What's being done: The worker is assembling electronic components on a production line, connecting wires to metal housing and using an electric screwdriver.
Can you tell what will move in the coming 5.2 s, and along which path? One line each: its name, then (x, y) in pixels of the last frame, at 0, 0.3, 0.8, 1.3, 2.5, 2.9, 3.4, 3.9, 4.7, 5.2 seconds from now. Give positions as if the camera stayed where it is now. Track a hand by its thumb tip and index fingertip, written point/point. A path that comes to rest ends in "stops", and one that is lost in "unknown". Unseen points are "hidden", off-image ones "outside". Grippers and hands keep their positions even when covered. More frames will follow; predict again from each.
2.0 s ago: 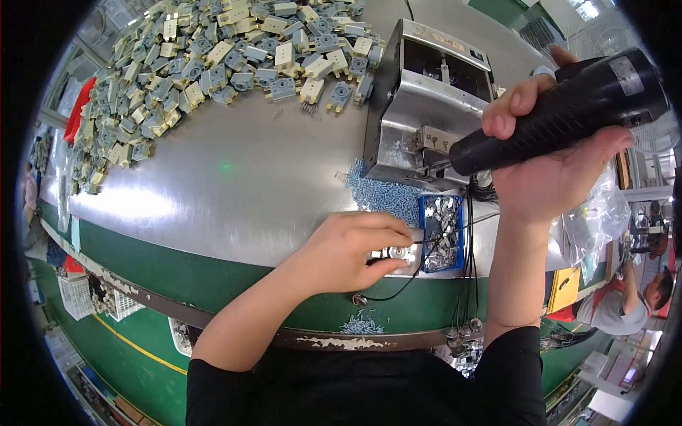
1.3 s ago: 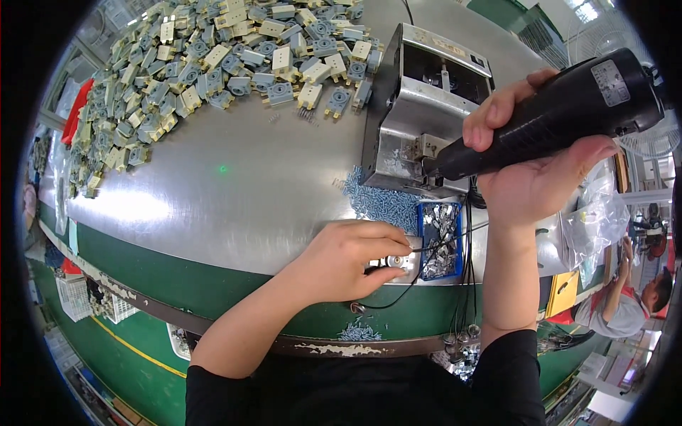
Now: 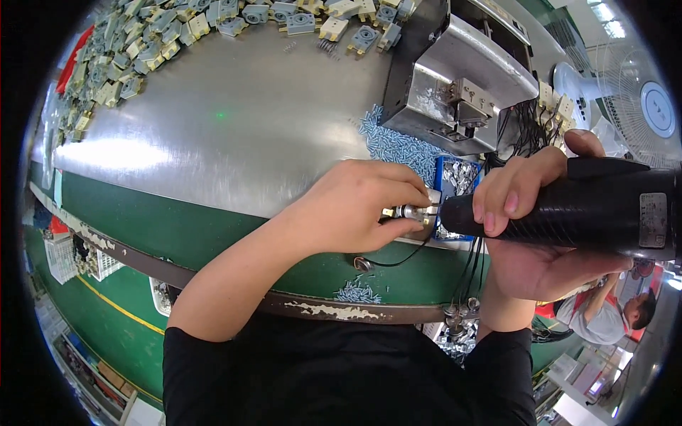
black electric screwdriver: (570, 211) (572, 221) (563, 244) (610, 123) (594, 167) (553, 190) (548, 200) (546, 197) (535, 232) (581, 185)
right hand: (635, 284)/(566, 103) (620, 309)/(565, 125) (611, 313)/(552, 139) (674, 193)/(611, 57) unknown

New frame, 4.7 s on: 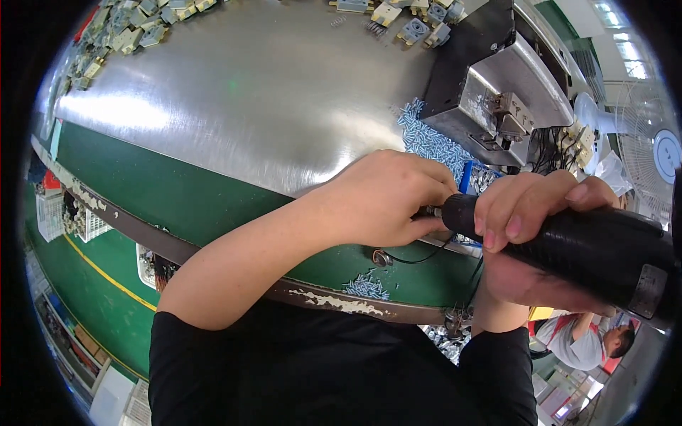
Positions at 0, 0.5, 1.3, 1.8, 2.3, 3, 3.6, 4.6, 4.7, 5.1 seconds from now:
black electric screwdriver: (570, 245) (606, 211) (591, 135) stops
thermostat housing with attached wire: (428, 212) (443, 218) (466, 266) (474, 271) (463, 295) (222, 406) (178, 366) (161, 300) (163, 298) (152, 304)
thin black wire with copper tip: hidden hidden hidden hidden hidden hidden hidden (146, 252) (145, 256) (99, 298)
left hand: (436, 229)/(437, 208) (430, 228)/(452, 205) (421, 240)/(434, 219) (435, 223)/(426, 209) (426, 196)/(440, 214) (243, 378)/(259, 350) (183, 333)/(201, 305) (156, 242)/(162, 236) (157, 247)/(165, 241) (115, 287)/(125, 287)
right hand: (587, 356)/(583, 187) (651, 300)/(638, 117) (449, 263)/(463, 232) (432, 255)/(455, 227) (499, 249)/(520, 234) (520, 307)/(539, 299) (351, 347)/(332, 343) (273, 349)/(267, 337) (281, 344)/(273, 333) (287, 350)/(277, 338)

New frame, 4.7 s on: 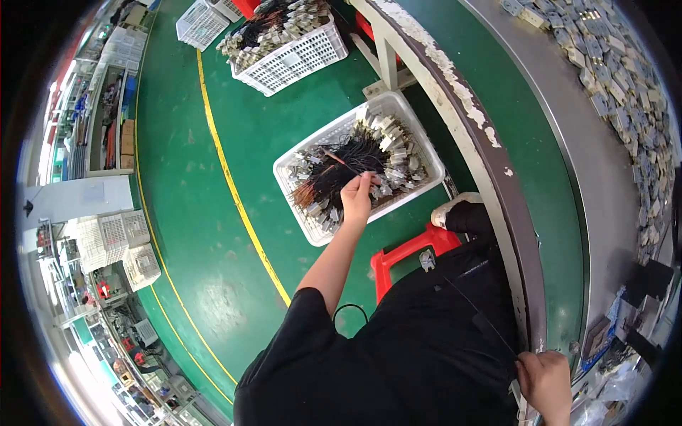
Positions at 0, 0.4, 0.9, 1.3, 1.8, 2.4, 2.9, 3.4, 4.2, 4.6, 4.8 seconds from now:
thermostat housing with attached wire: (427, 260) (443, 262) (522, 387) outside hidden outside (586, 405) (588, 393) (608, 396) stops
thin black wire with copper tip: (354, 170) (337, 173) (585, 412) hidden hidden outside (624, 387) (620, 377) (633, 380) stops
black wire with round metal cap: (583, 352) (583, 352) (583, 352) (583, 352) (583, 352) (583, 352) (583, 352) (589, 362) (596, 360) (589, 362) (583, 363)
left hand: (363, 172)/(372, 174) (343, 179)/(361, 193) (565, 385)/(529, 382) unknown
right hand: (519, 368)/(522, 358) (520, 373)/(518, 362) (605, 387)/(592, 377) (578, 415)/(623, 352) outside outside (604, 397)/(597, 399) (598, 393)/(596, 395) (594, 367)/(600, 358) (585, 370)/(591, 363) (583, 371)/(588, 363)

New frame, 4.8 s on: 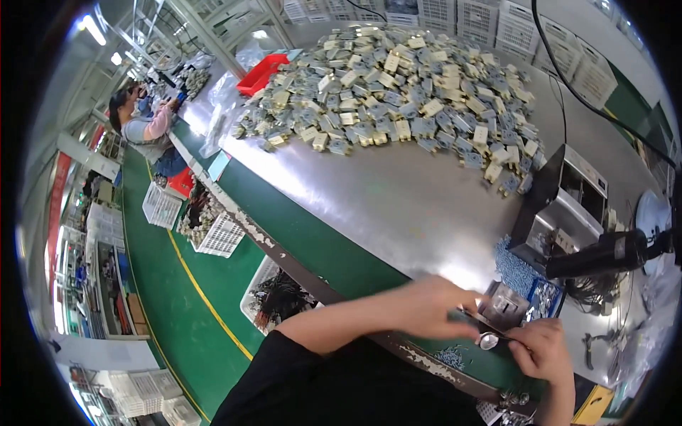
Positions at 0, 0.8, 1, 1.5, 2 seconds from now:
black wire with round metal cap: (511, 340) (528, 347) (522, 356) (530, 351) (538, 351)
grey and cream thermostat housing: hidden (362, 157) (406, 188) (500, 284) (502, 304)
left hand: (469, 320)/(481, 291) (362, 169)/(355, 150) (395, 200)/(394, 177) (480, 292)/(505, 275) (493, 314)/(508, 307)
right hand: (516, 348)/(513, 338) (539, 323)/(542, 315) (540, 325)/(544, 320) (542, 321)/(550, 318) (548, 322)/(552, 311)

